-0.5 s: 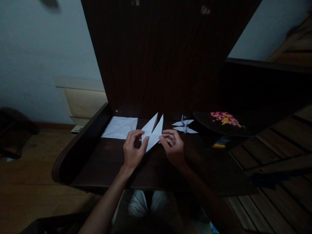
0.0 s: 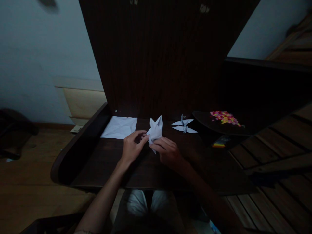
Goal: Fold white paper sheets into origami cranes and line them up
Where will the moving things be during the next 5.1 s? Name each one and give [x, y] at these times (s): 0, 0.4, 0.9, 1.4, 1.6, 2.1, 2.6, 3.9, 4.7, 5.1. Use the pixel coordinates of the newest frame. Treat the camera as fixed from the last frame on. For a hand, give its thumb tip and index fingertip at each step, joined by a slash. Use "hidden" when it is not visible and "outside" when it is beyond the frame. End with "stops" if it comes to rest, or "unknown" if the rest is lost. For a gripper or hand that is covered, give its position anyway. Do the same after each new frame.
white origami paper sheet: [155, 132] [153, 136] [149, 136] [154, 136] [152, 143] [152, 150] [153, 150] [155, 136] [154, 130] [151, 134]
left hand: [148, 137]/[147, 133] [147, 137]/[147, 136] [139, 132]/[139, 135] [146, 143]/[146, 143] [138, 141]/[138, 143] [145, 150]/[146, 149] [142, 150]/[142, 151] [144, 139]/[150, 134] [146, 136]/[146, 134] [145, 136]/[144, 132]
right hand: [157, 147]/[150, 148] [154, 150]/[150, 149] [162, 139]/[157, 138] [162, 132]/[162, 135] [164, 136]/[162, 138] [162, 137]/[161, 136] [160, 142]/[164, 132] [164, 137]/[158, 137] [157, 133]/[158, 130] [158, 132]/[155, 131]

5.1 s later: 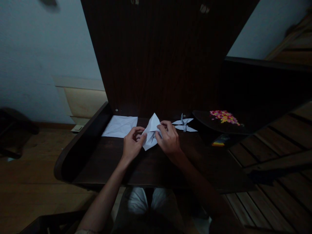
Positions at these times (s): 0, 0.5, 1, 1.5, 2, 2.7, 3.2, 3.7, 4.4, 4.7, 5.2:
white origami paper sheet: [152, 132] [151, 138] [151, 140] [151, 142] [145, 139] [144, 146] [140, 144] [126, 125] [124, 129] stops
left hand: [146, 134]/[145, 131] [145, 131]/[145, 131] [143, 133]/[145, 135] [142, 136]/[143, 137] [138, 132]/[137, 131] [140, 140]/[139, 134] [128, 145]/[130, 136] [121, 137]/[131, 130] [130, 129]/[124, 121] [128, 126]/[123, 120] [125, 123]/[124, 118]
right hand: [158, 131]/[156, 129] [150, 134]/[148, 132] [146, 137]/[144, 138] [145, 139]/[142, 138] [148, 141]/[145, 134] [152, 134]/[151, 134] [157, 133]/[156, 131] [166, 128]/[166, 129] [186, 127]/[184, 128] [189, 128]/[187, 129] [189, 128]/[187, 128]

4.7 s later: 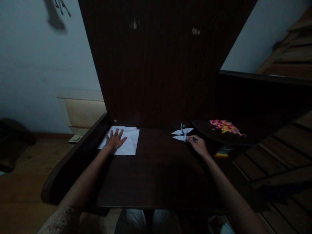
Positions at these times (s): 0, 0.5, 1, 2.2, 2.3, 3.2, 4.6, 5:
white paper crane: [184, 138] [184, 138] [184, 137] [157, 150] [156, 151] [153, 152] [157, 155] [153, 151]
left hand: [126, 137]/[122, 130] [123, 134]/[123, 129] [128, 136]/[124, 130] [159, 149]/[159, 147] [157, 147]/[157, 146] [152, 149]/[153, 138] [155, 156]/[146, 146] [151, 153]/[147, 143]
right hand: [189, 139]/[187, 140] [190, 139]/[188, 139] [185, 139]/[187, 136] [166, 160]/[162, 158] [166, 163]/[162, 160] [159, 157]/[161, 150] [161, 151]/[164, 148] [157, 153]/[158, 149]

